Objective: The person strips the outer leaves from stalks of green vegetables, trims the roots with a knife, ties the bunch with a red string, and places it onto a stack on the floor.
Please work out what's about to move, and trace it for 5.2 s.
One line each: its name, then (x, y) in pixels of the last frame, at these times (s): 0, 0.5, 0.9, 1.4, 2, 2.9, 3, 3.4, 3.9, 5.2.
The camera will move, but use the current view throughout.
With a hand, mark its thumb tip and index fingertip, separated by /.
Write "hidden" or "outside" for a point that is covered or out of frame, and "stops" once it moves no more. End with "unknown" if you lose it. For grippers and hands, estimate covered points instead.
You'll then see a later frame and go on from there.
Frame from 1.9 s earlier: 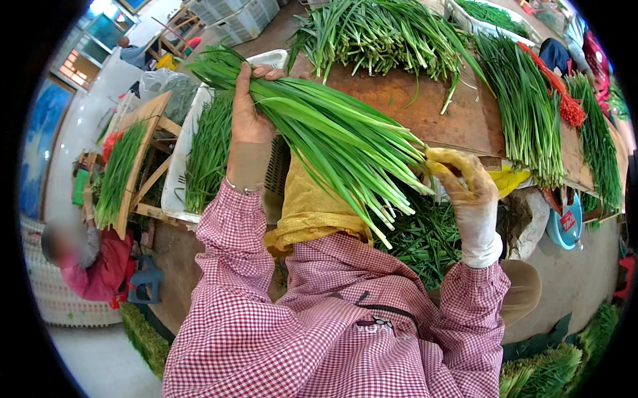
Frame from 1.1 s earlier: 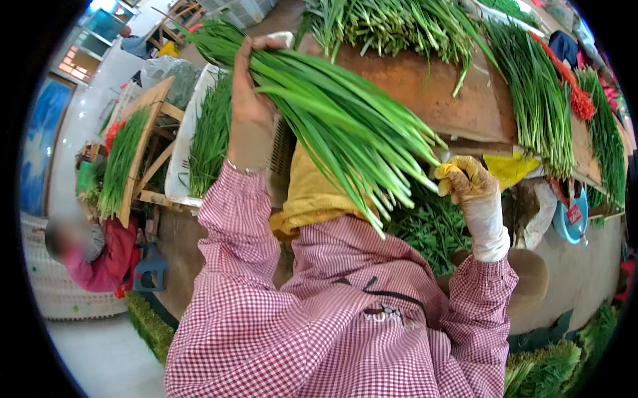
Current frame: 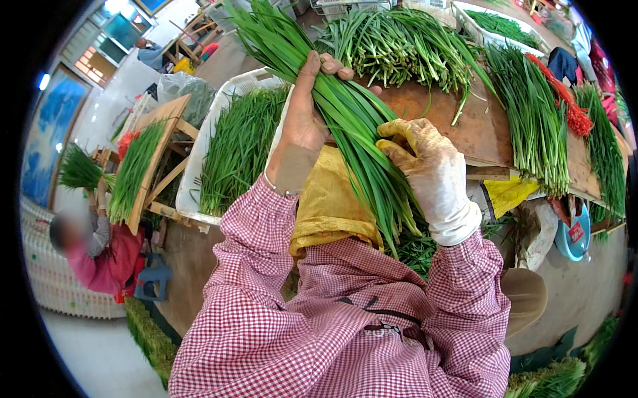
bunch of green chives: (347, 117) (349, 126) (334, 127) (312, 123) (309, 106) (313, 99) (310, 98) (311, 95) (304, 94) (256, 94)
left hand: (315, 53)/(324, 69) (317, 60)/(327, 75) (269, 58)/(275, 70) (243, 64)/(248, 76) (223, 61)/(230, 73) (225, 58)/(229, 73) (225, 59)/(229, 73) (223, 61)/(230, 70) (216, 67)/(226, 75) (187, 100)/(193, 100)
right hand: (386, 150)/(391, 134) (405, 139)/(400, 137) (523, 186)/(510, 166) (496, 221)/(490, 209) (398, 199)/(391, 173) (437, 211)/(442, 215) (438, 208)/(444, 208) (425, 175)/(407, 160) (447, 213)/(441, 215) (505, 235)/(496, 235)

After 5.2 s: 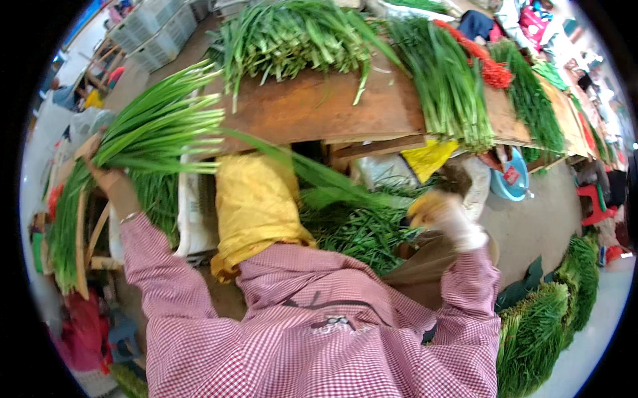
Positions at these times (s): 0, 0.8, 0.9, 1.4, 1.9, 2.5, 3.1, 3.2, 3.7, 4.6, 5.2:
bunch of green chives: (152, 121) (453, 68) (448, 77) (426, 98) (433, 86) (438, 83) (433, 73) (429, 72) (426, 77) (424, 66) (428, 58)
left hand: (89, 148)/(95, 146) outside (453, 5)/(460, 9) (448, 30)/(451, 38) (443, 30)/(452, 37) (413, 74)/(387, 73) (441, 77)/(409, 69) (432, 76)/(406, 68) (416, 67)/(382, 68) (419, 91)/(405, 76) (344, 76)/(341, 71)
right hand: (431, 199)/(422, 201) (533, 185)/(524, 172) (535, 170)/(526, 158) (472, 88)/(465, 71) (439, 112)/(434, 105) (465, 92)/(452, 73) (455, 89)/(452, 89) (440, 91)/(443, 90) (450, 88)/(450, 89) (434, 96)/(444, 69) (414, 111)/(412, 90)

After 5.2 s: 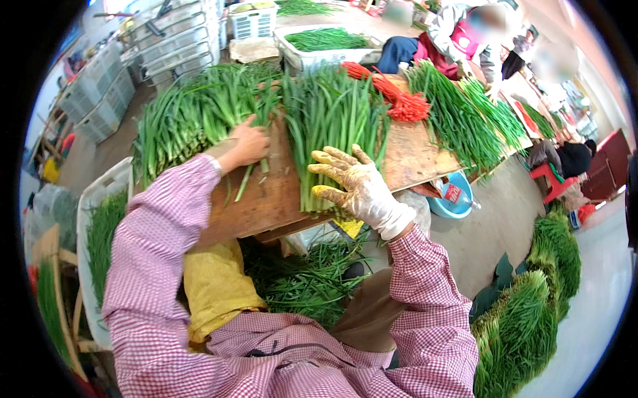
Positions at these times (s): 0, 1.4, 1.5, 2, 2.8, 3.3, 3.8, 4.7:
bunch of green chives: (334, 129) (343, 150) stops
single red string: hidden hidden hidden (403, 102) (403, 106) (437, 98) (427, 130) (332, 273)
bundle of red strings: (397, 98) (405, 100) (408, 100) (404, 104) (401, 110) (405, 105) stops
left hand: (265, 153)/(263, 147) (398, 114)/(395, 102) (399, 110)/(395, 100) (400, 103)/(401, 99) (403, 106)/(400, 99) (434, 83)/(430, 86) (404, 83)/(406, 96) (329, 284)/(327, 277)
right hand: (322, 193)/(320, 168) (401, 117)/(407, 101) (400, 117)/(405, 101) (399, 113)/(405, 105) (400, 112)/(405, 108) (399, 115)/(402, 114) (449, 132)/(450, 121) (339, 280)/(336, 276)

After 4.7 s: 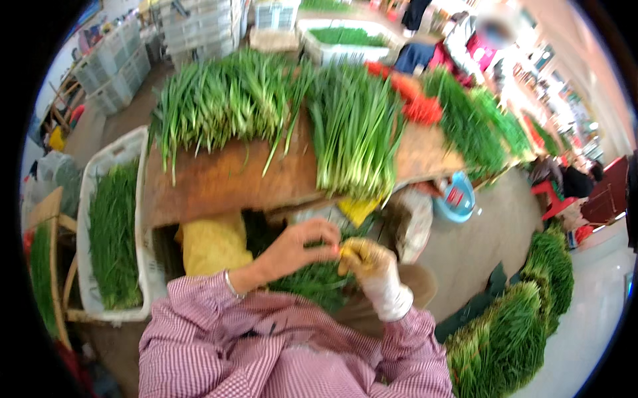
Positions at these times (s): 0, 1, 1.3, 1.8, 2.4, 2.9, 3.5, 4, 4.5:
single red string: (339, 249) (305, 299) (291, 291) (369, 235) (387, 221) (408, 164) (406, 197) (415, 245) (421, 304)
long chive leaf: hidden hidden hidden hidden hidden hidden (406, 165) (395, 160) (388, 236)
left hand: (335, 258)/(333, 252) (298, 294)/(302, 301) (289, 290)/(284, 294) (311, 268)/(318, 259) (296, 255)/(300, 250) (377, 152)/(390, 145) (379, 155)/(383, 152) stops
right hand: (344, 256)/(342, 252) (313, 304)/(313, 296) (307, 303)/(304, 293) (380, 240)/(381, 231) (400, 222)/(396, 216) (422, 169)/(423, 152) (412, 191)/(416, 192) (395, 161)/(401, 155) (387, 241)/(389, 255)

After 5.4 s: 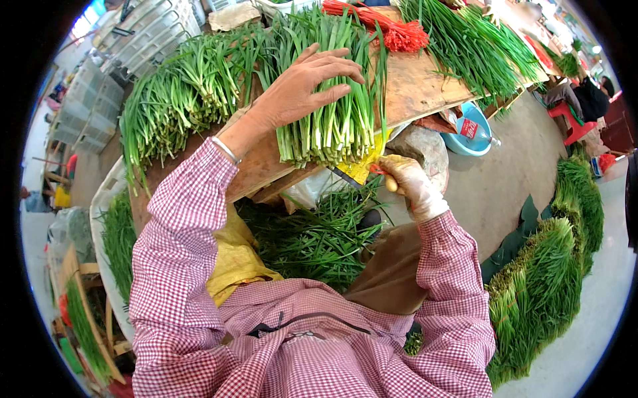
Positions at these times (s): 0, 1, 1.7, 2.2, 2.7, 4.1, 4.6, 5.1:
bunch of green chives: (324, 90) (324, 90) (320, 85) (324, 85) (314, 127) (339, 115) (329, 110) (317, 132)
single red string: (377, 169) (421, 224) (393, 83) (393, 127) (390, 180) hidden hidden hidden
left hand: (348, 94)/(356, 81) (330, 80)/(362, 69) (281, 90)/(268, 97) (298, 101)/(288, 95) (259, 145)/(255, 140) (338, 196)/(342, 187) (312, 189)/(319, 178) (255, 185)/(264, 182)
right hand: (381, 160)/(373, 167) (412, 164)/(404, 165) (392, 79)/(382, 85) (370, 94)/(368, 93) (385, 122)/(375, 121) (337, 144)/(342, 142) (344, 146)/(350, 145) (399, 141)/(395, 143)

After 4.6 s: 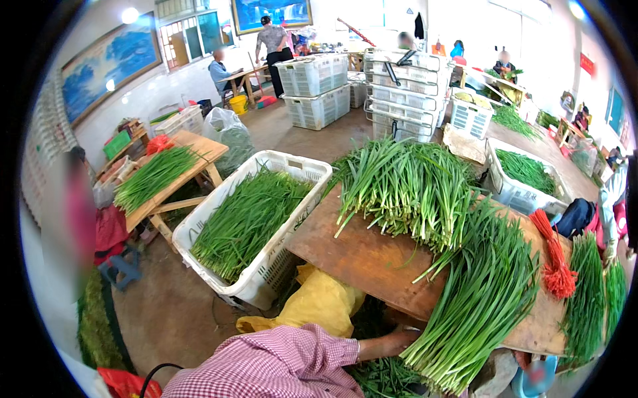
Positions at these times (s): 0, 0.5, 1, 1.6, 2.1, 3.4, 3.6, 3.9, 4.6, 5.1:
bunch of green chives: (478, 297) (470, 311) (470, 307) (487, 271) (483, 265) (482, 271) (471, 285) (471, 288) (470, 289) (477, 288)
left hand: (420, 337)/(429, 334) (408, 307)/(411, 309) (445, 285)/(434, 295) (488, 277)/(459, 247) (466, 261)/(447, 244) (449, 310)/(458, 254) (447, 313)/(444, 272) (454, 306)/(436, 278) (434, 321)/(432, 274) (457, 323)/(454, 295)
right hand: (464, 328)/(467, 330) (498, 353)/(494, 352) (507, 338)/(496, 346) (466, 284)/(458, 291) (474, 280)/(466, 284) (473, 279)/(462, 291) (478, 264)/(466, 277) (460, 253)/(453, 260) (471, 265)/(459, 281) (451, 249)/(446, 258)

